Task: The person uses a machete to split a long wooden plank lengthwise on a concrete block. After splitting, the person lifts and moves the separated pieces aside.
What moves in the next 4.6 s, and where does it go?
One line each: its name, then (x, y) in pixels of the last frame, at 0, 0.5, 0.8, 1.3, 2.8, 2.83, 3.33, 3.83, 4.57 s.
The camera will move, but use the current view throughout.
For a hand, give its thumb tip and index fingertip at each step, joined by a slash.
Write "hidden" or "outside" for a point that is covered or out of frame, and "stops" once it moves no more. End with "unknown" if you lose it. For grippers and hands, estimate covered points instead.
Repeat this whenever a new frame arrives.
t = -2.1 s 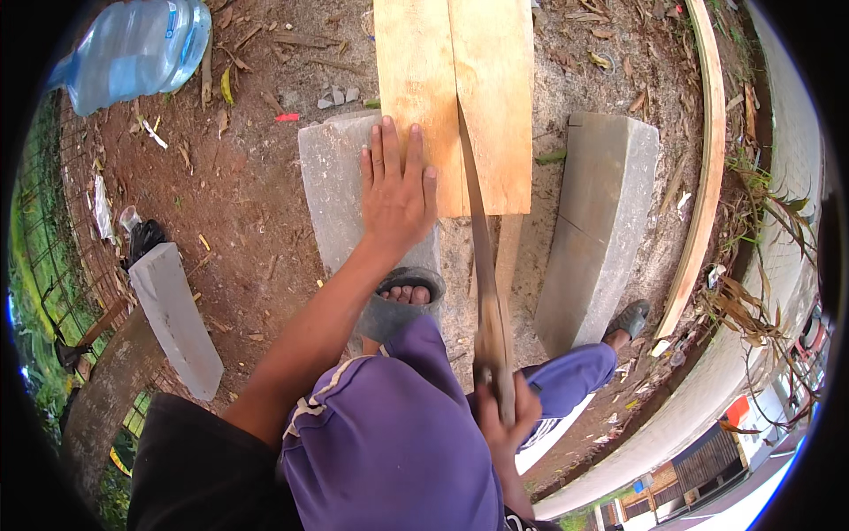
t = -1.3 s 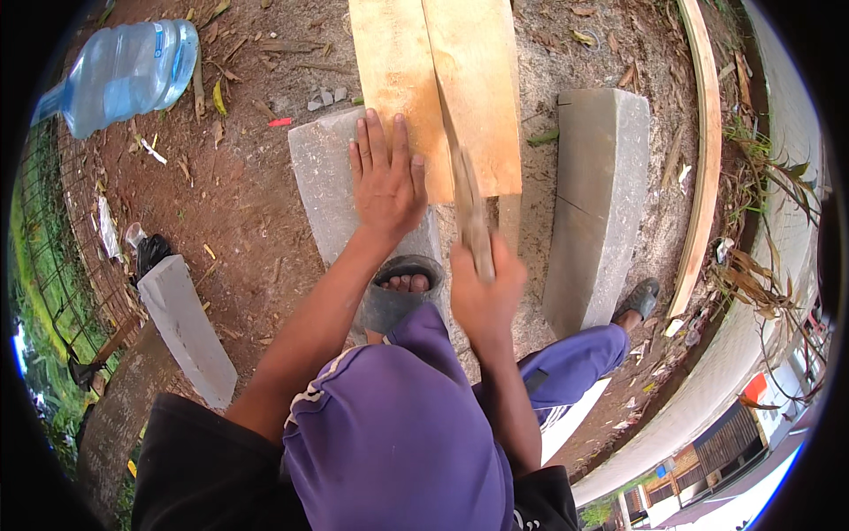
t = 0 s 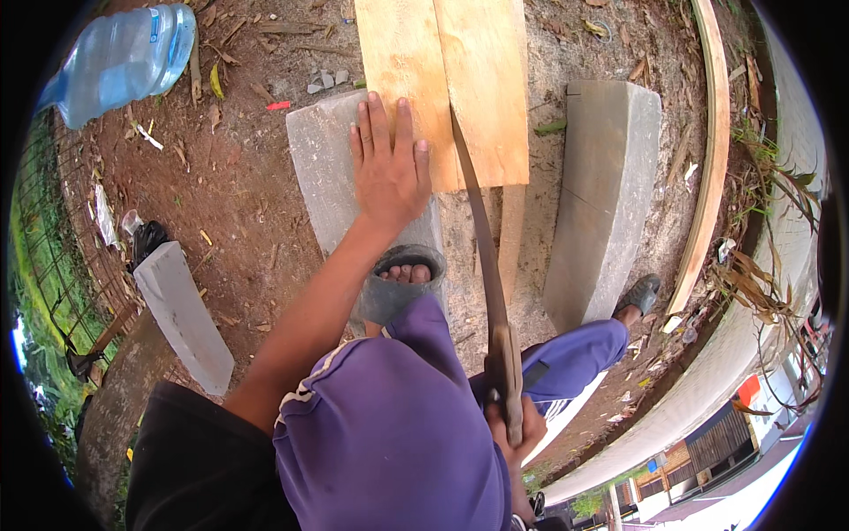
hand saw with wooden handle: (492, 285) (488, 301) (481, 231) (476, 198) (477, 184) (476, 189) (474, 193) (476, 210) (475, 270)
right hand: (490, 390)/(499, 400) (482, 414)/(490, 421) (473, 305)/(479, 317) (471, 276)/(479, 287) (475, 253)/(478, 264) (476, 252)/(479, 263) (471, 258)/(478, 272) (474, 280)/(482, 293) (472, 329)/(477, 333)

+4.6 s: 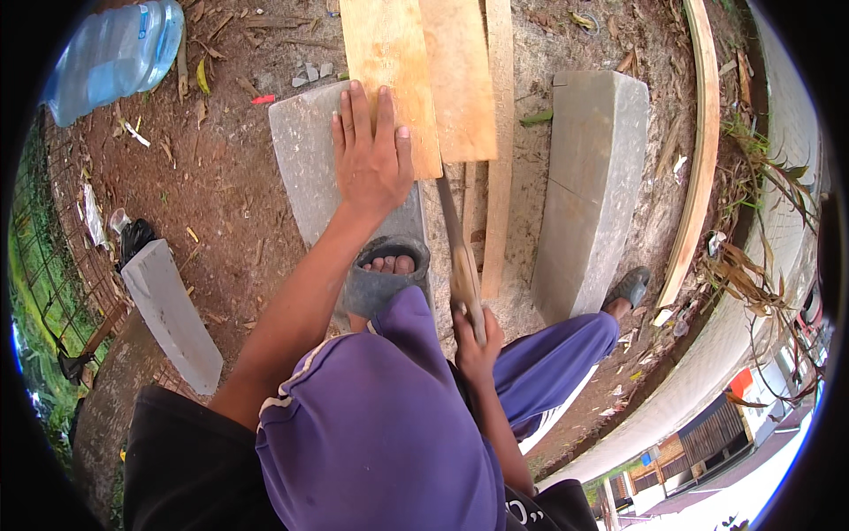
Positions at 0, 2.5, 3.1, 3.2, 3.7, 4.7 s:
hand saw with wooden handle: (459, 259) (571, 186) stops
long pale wooden plank: (386, 58) outside hidden hidden hidden outside
long pale wooden plank: (458, 56) outside hidden hidden hidden hidden
left hand: (403, 136)/(384, 95) (185, 116)/(308, 76) (322, 110)/(419, 102) (337, 112)/(423, 107) (386, 137)/(422, 140) (425, 58)/(409, 43)
right hand: (457, 319)/(463, 324) (595, 134)/(578, 123) (429, 233)/(418, 248) (432, 237)/(424, 254) (441, 227)/(442, 205) (424, 267)/(450, 241)

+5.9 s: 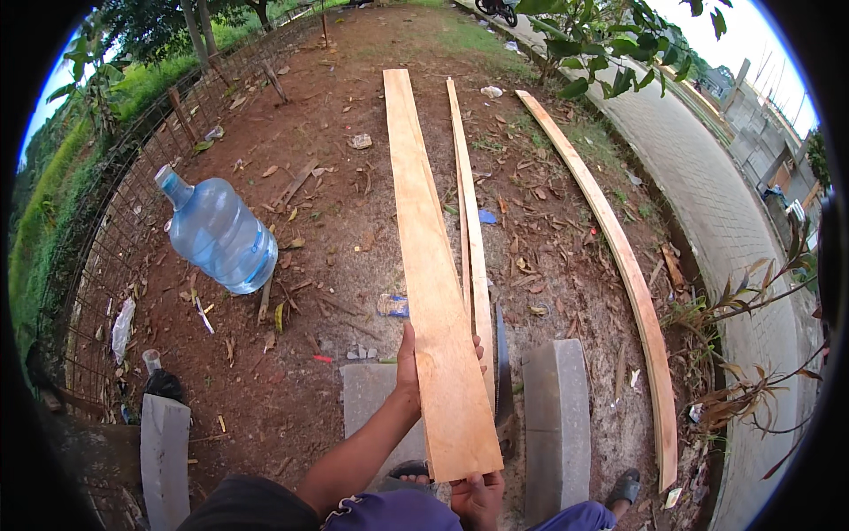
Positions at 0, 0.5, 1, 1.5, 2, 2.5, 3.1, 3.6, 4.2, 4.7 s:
long pale wooden plank: (435, 226) (438, 226) (449, 242) (477, 251) (495, 266) (499, 273) (494, 296) (491, 300) hidden hidden
long pale wooden plank: (419, 228) (421, 228) (432, 244) (459, 256) (484, 283) (492, 288) (489, 304) (486, 310) (517, 300) (646, 315)
left hand: (402, 320)/(468, 327) (417, 325)/(472, 334) (473, 388)/(503, 393) (449, 305)/(461, 321) (494, 282)/(497, 294) (485, 273)/(513, 287) (482, 291)/(508, 297) (478, 298)/(499, 304) (517, 301)/(515, 300) (655, 318)/(648, 322)
right hand: (460, 473)/(471, 452) (475, 468)/(481, 450) (502, 495)/(496, 484) outside (593, 520)/(589, 515) (597, 519)/(593, 516) (602, 516)/(598, 512) (604, 520)/(599, 515) outside outside

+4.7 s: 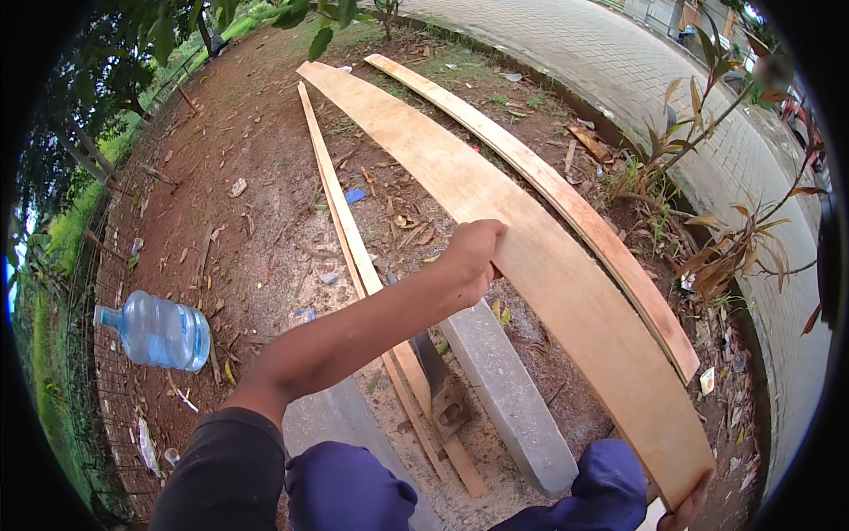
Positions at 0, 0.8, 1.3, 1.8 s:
long pale wooden plank: (507, 220) (613, 226) (626, 239) (669, 237)
left hand: (501, 222)/(506, 228) (659, 243)/(637, 254) (630, 239)/(619, 260) (634, 227)/(619, 249)
right hand: (686, 499)/(699, 471) (720, 429)/(715, 423) (744, 402)/(732, 413) (775, 358)/(766, 370)

